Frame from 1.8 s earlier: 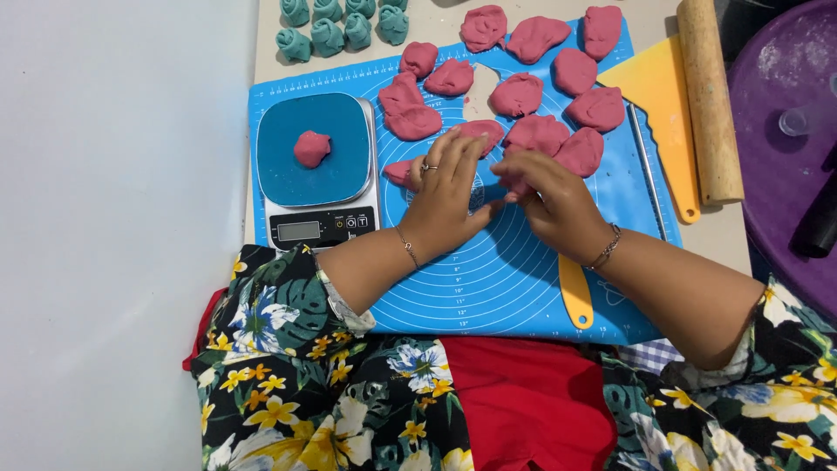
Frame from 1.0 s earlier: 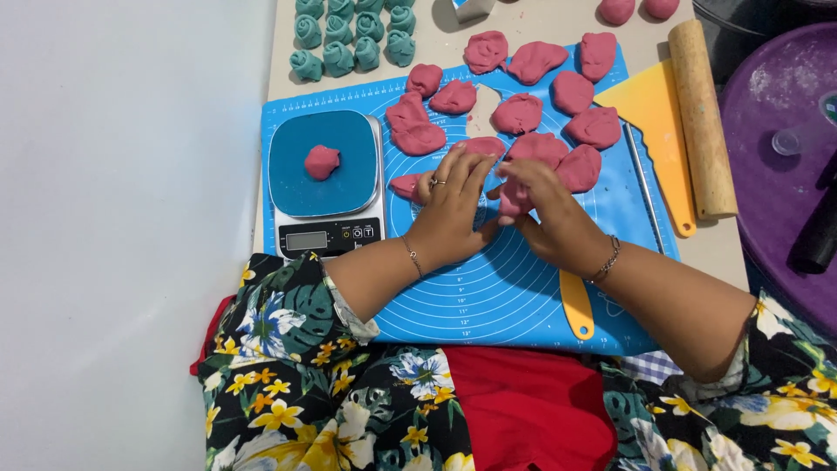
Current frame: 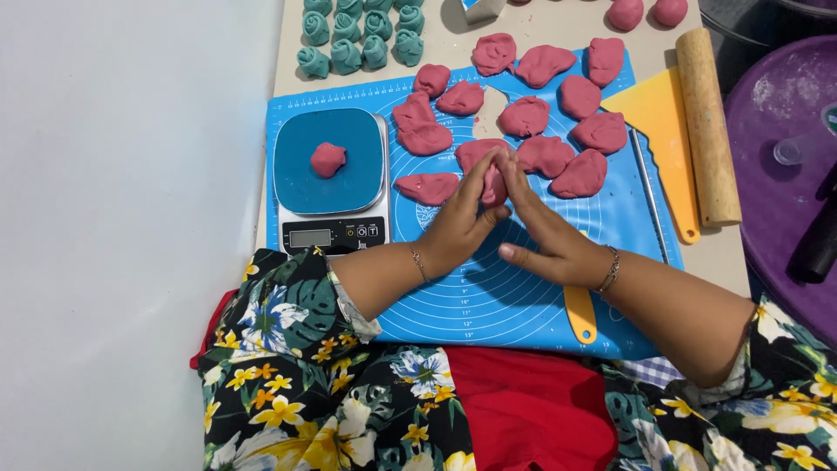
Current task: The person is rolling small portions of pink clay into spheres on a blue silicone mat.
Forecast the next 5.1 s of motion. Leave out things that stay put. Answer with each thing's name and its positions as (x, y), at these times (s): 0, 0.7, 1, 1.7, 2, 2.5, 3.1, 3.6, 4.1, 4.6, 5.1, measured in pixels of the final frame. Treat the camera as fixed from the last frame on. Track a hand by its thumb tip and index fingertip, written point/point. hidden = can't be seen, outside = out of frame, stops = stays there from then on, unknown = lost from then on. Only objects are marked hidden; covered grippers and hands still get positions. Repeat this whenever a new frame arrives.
pink clay lump: (494, 187) (501, 205) (506, 209) (489, 196) (481, 191) (478, 202) (486, 189) (486, 190) (471, 184) (497, 166) (479, 176)
left hand: (510, 209)/(497, 149) (502, 204)/(493, 206) (515, 210)/(506, 204) (491, 197)/(510, 169) (492, 189)/(504, 171) (494, 203)/(503, 201) (475, 184)/(500, 153) (510, 199)/(503, 140) (490, 196)/(494, 176) (513, 172)/(513, 138) (511, 181)/(490, 159)
right hand: (496, 242)/(499, 162) (492, 232)/(490, 177) (502, 214)/(498, 183) (491, 220)/(491, 177) (490, 226)/(486, 174) (496, 224)/(499, 165) (494, 224)/(495, 160) (496, 213)/(496, 151) (528, 187)/(522, 140) (538, 177)/(529, 137) (529, 178)/(518, 142)

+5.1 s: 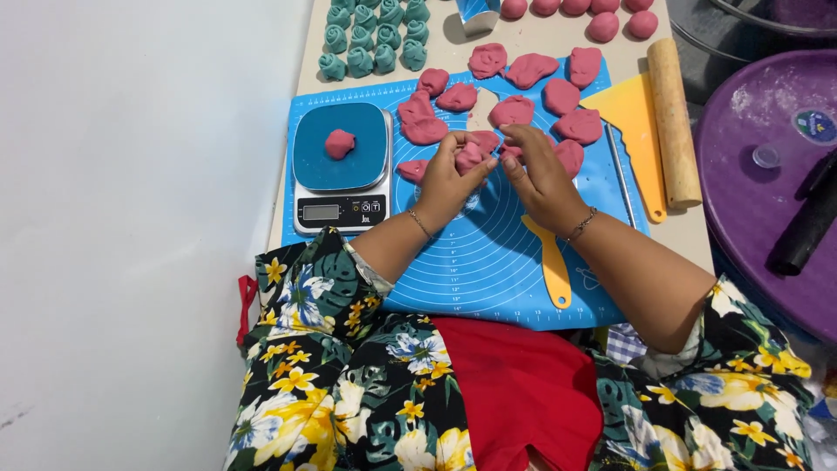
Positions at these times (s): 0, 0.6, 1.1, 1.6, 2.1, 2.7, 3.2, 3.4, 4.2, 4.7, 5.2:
pink clay lump: (468, 157) (469, 159) (480, 150) (474, 151) (473, 157) (477, 174) (475, 183) (469, 186) (492, 165) (507, 181) (507, 191)
left hand: (496, 161)/(479, 143) (502, 158)/(495, 144) (483, 152)/(492, 125) (482, 147)/(486, 131) (479, 147)/(484, 134) (506, 168)/(506, 159) (478, 140)/(484, 189) (479, 140)/(475, 193) (498, 165)/(499, 149) (513, 184)/(506, 182) (523, 216)/(492, 197)
right hand: (508, 154)/(500, 126) (506, 157)/(499, 127) (504, 158)/(498, 128) (503, 159)/(496, 129) (505, 159)/(498, 129) (510, 161)/(499, 132) (504, 166)/(488, 143) (503, 166)/(487, 144) (481, 206)/(485, 137) (489, 198)/(490, 154) (498, 198)/(516, 202)

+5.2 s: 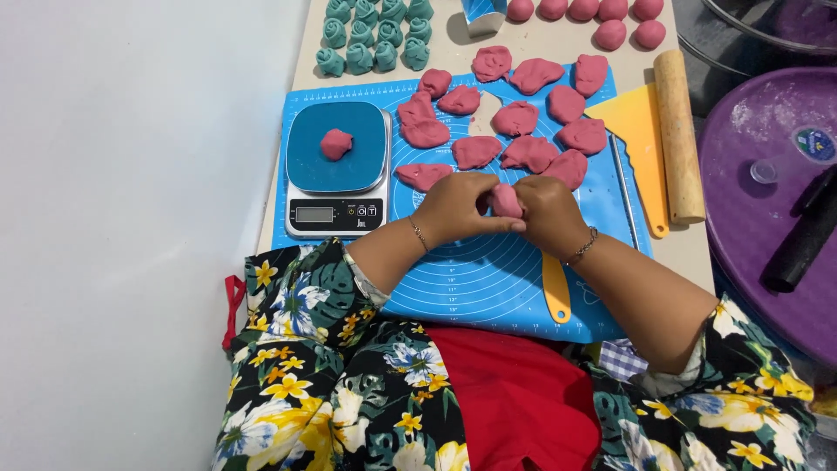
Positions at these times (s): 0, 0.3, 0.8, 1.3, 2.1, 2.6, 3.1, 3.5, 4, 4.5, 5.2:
pink clay lump: (506, 200) (503, 198) (492, 163) (492, 165) (494, 166) (495, 170) (497, 177) (520, 164) (520, 152) (517, 165) (510, 156)
left hand: (523, 229)/(492, 206) (524, 221)/(487, 209) (502, 178)/(476, 189) (502, 179)/(477, 191) (502, 180)/(477, 194) (503, 188)/(474, 194) (498, 186)/(488, 188) (500, 187)/(501, 174) (493, 176)/(498, 167) (484, 176)/(491, 174) (494, 172)/(498, 143)
right hand: (497, 206)/(515, 210) (492, 212)/(501, 198) (510, 176)/(507, 162) (527, 146)/(519, 142) (525, 151)/(512, 151) (539, 143)/(540, 128) (502, 173)/(479, 141) (512, 159)/(503, 149) (514, 168)/(512, 130) (496, 165)/(500, 149) (494, 182)/(500, 129)

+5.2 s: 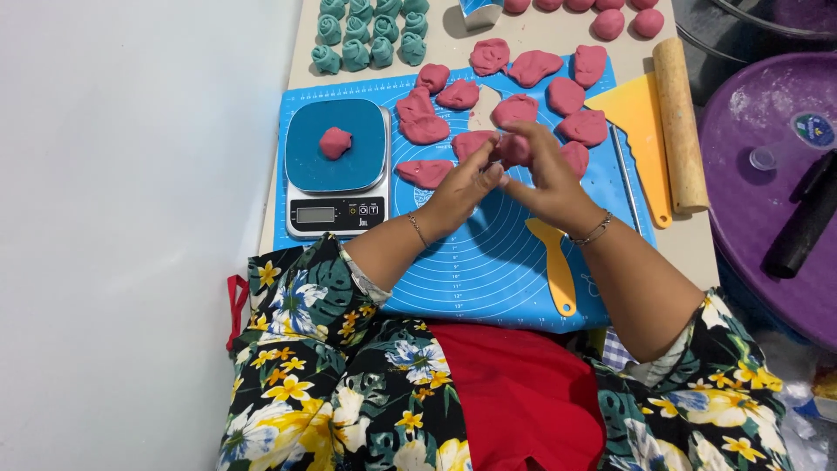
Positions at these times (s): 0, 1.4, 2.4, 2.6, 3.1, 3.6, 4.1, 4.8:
pink clay lump: (514, 149) (480, 152) (457, 157) (465, 161) (461, 160) (464, 168) (484, 153) (504, 174)
left hand: (498, 166)/(501, 137) (493, 166)/(480, 120) (483, 154)/(467, 152) (493, 158)/(473, 155) (484, 157)/(487, 149) (491, 146)/(472, 182) (487, 162)/(492, 126) (504, 175)/(485, 128)
right hand: (498, 176)/(504, 122) (521, 143)/(495, 131) (508, 151)/(488, 145) (507, 150)/(489, 144) (512, 147)/(494, 145) (508, 153)/(490, 154) (530, 137)/(510, 123) (501, 170)/(481, 140)

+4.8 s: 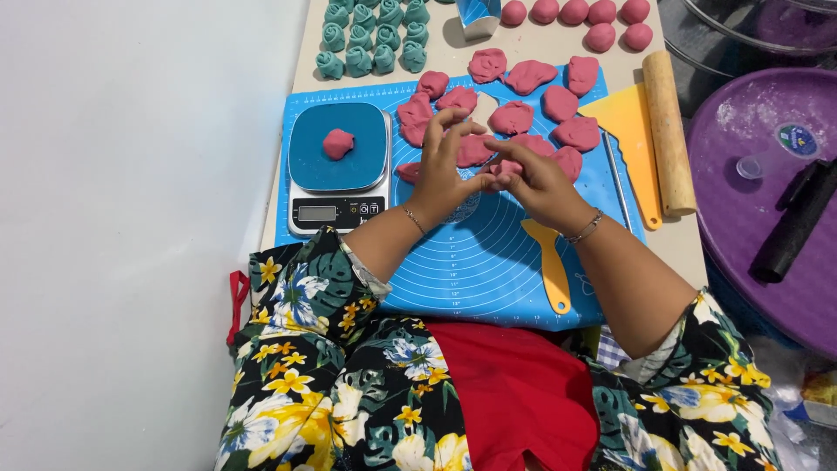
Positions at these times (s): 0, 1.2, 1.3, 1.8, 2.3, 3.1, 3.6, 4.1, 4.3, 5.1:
pink clay lump: (504, 173) (541, 141) (541, 143) (553, 141) (523, 146) (534, 153) (546, 133) (533, 140) (545, 146) (530, 145)
left hand: (503, 174)/(485, 129) (495, 166)/(491, 156) (494, 168)/(492, 158) (493, 167)/(494, 164) stops
right hand: (500, 169)/(482, 140) (516, 144)/(529, 120) (532, 135)/(525, 125) (556, 132)/(540, 130) (506, 168)/(519, 110) (515, 160)/(506, 148) (528, 161)/(542, 110) (529, 144)/(519, 123) (536, 144)/(524, 139) (507, 161)/(529, 110)

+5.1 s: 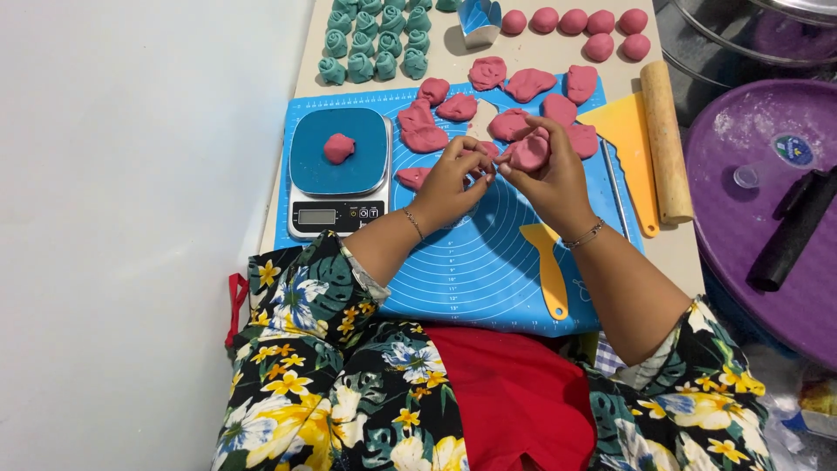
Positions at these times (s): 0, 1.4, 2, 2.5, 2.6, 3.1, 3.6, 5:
pink clay lump: (528, 152) (480, 155) (476, 157) (474, 158) (476, 158) (472, 165) (460, 169) (455, 166)
left hand: (490, 176)/(491, 173) (484, 154)/(488, 127) (498, 182)/(499, 170) (488, 173)/(475, 124) (488, 180)/(482, 130) (481, 150)/(480, 145) (460, 143)/(459, 135) (478, 166)/(464, 168)
right hand: (505, 167)/(527, 117) (527, 167)/(478, 146) (528, 156)/(484, 140) (536, 144)/(496, 143) (538, 143)/(497, 143) (534, 143)/(493, 157) (525, 149)/(491, 168) (505, 157)/(488, 174)

